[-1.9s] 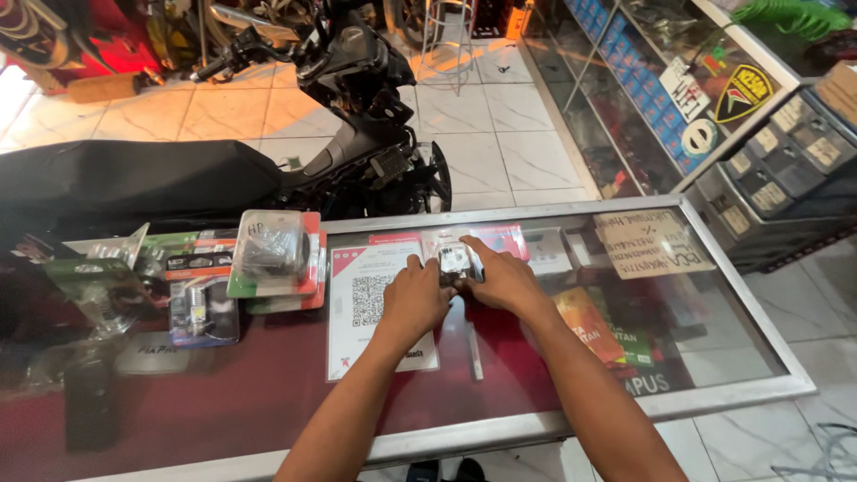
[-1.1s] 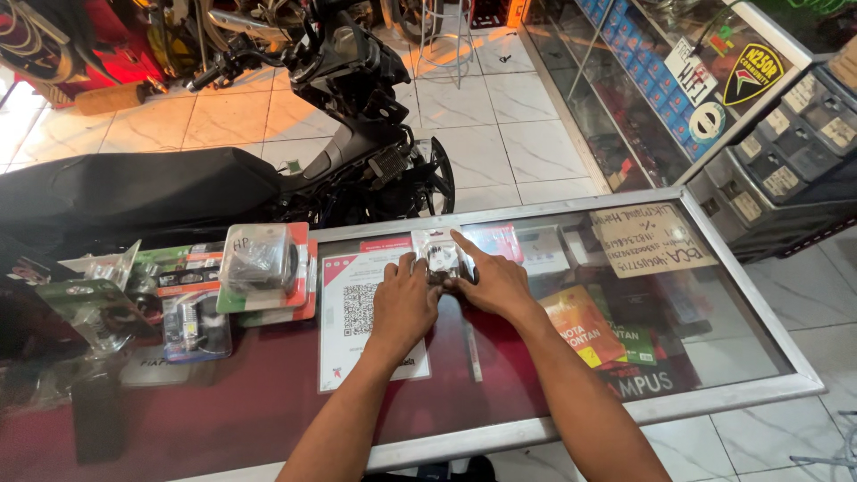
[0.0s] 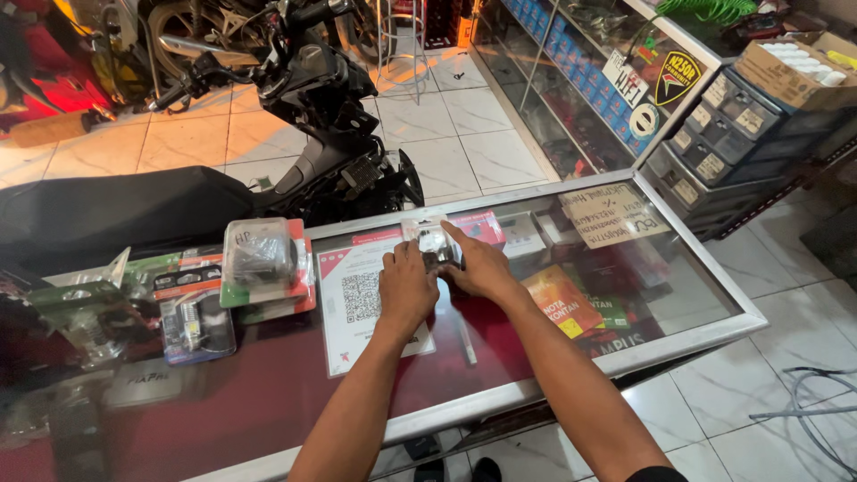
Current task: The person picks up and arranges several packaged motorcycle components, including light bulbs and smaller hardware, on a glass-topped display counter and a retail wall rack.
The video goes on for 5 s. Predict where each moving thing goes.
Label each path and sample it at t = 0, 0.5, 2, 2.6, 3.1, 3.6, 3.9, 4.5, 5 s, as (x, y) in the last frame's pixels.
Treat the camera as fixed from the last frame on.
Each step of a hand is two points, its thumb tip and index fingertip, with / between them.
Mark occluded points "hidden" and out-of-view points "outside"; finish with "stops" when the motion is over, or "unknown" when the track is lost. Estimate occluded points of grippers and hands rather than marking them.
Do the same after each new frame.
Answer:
left hand: (434, 275)/(414, 241) (445, 287)/(415, 250) outside unknown
right hand: (443, 273)/(445, 221) (450, 281)/(461, 230) outside unknown

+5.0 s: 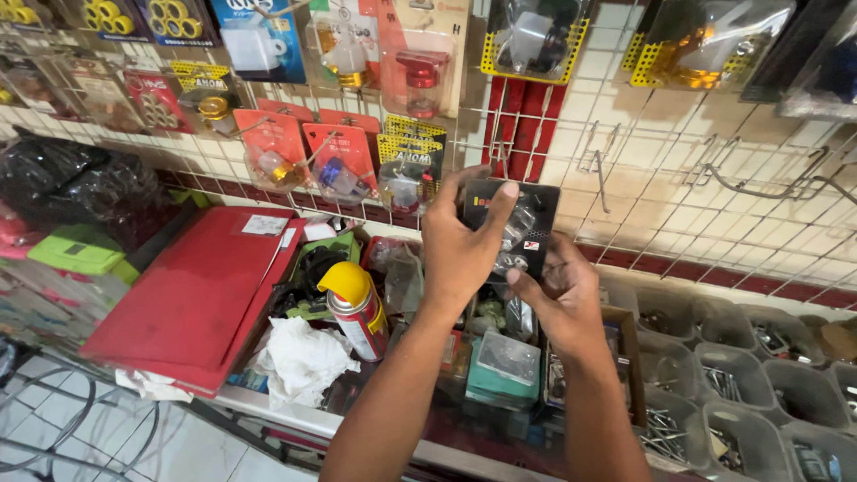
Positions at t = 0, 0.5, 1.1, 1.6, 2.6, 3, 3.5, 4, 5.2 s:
black-card blister pack with metal part: (508, 232) (477, 280) (415, 446) outside hidden hidden hidden hidden hidden
left hand: (513, 189)/(486, 171) (484, 322)/(476, 301) outside/(424, 471) outside unknown
right hand: (509, 271)/(521, 230) (494, 326)/(496, 274) outside/(435, 450) outside unknown

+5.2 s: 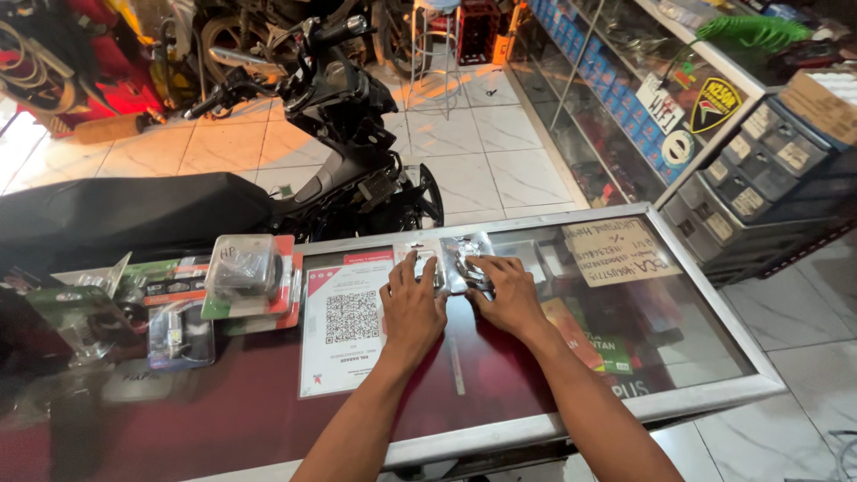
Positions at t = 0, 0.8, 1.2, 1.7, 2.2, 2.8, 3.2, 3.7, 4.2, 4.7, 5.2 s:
left hand: (444, 298)/(431, 259) (531, 420)/(543, 367) outside outside outside unknown
right hand: (469, 293)/(470, 259) (540, 430)/(566, 391) outside outside outside unknown

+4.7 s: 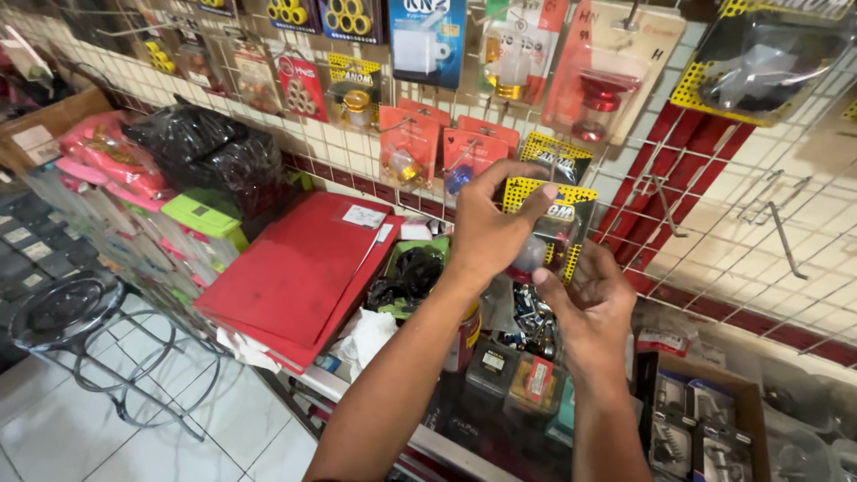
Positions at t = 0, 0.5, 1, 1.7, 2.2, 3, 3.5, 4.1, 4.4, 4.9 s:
yellow blister pack with red part: (544, 233) (522, 292) (478, 451) outside hidden hidden hidden hidden hidden hidden
left hand: (554, 189)/(543, 175) (528, 330)/(513, 288) outside/(456, 459) outside unknown
right hand: (538, 275)/(560, 238) (530, 337)/(540, 293) outside/(496, 434) outside unknown

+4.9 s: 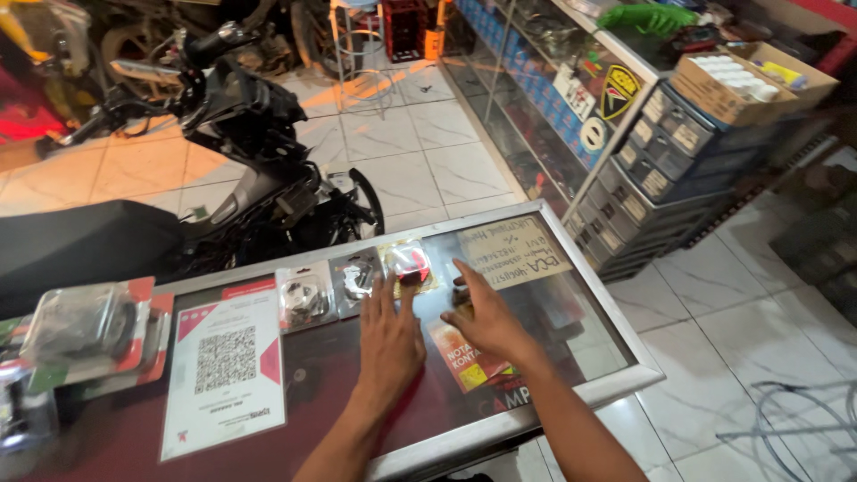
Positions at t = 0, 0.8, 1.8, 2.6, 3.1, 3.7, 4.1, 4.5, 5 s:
left hand: (415, 323)/(408, 280) (591, 464)/(614, 427) unknown
right hand: (441, 316)/(456, 257) outside/(650, 443) unknown

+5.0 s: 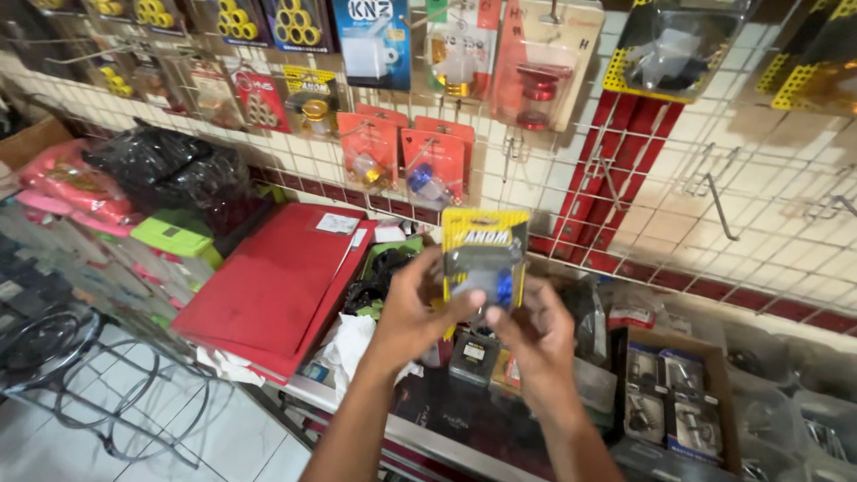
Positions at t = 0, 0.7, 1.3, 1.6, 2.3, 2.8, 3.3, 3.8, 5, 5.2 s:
yellow blister pack with blue part: (483, 260) (394, 463) outside hidden hidden hidden hidden hidden hidden hidden
left hand: (482, 297)/(474, 259) outside/(388, 464) outside unknown
right hand: (490, 312)/(500, 283) outside/(419, 455) outside outside unknown

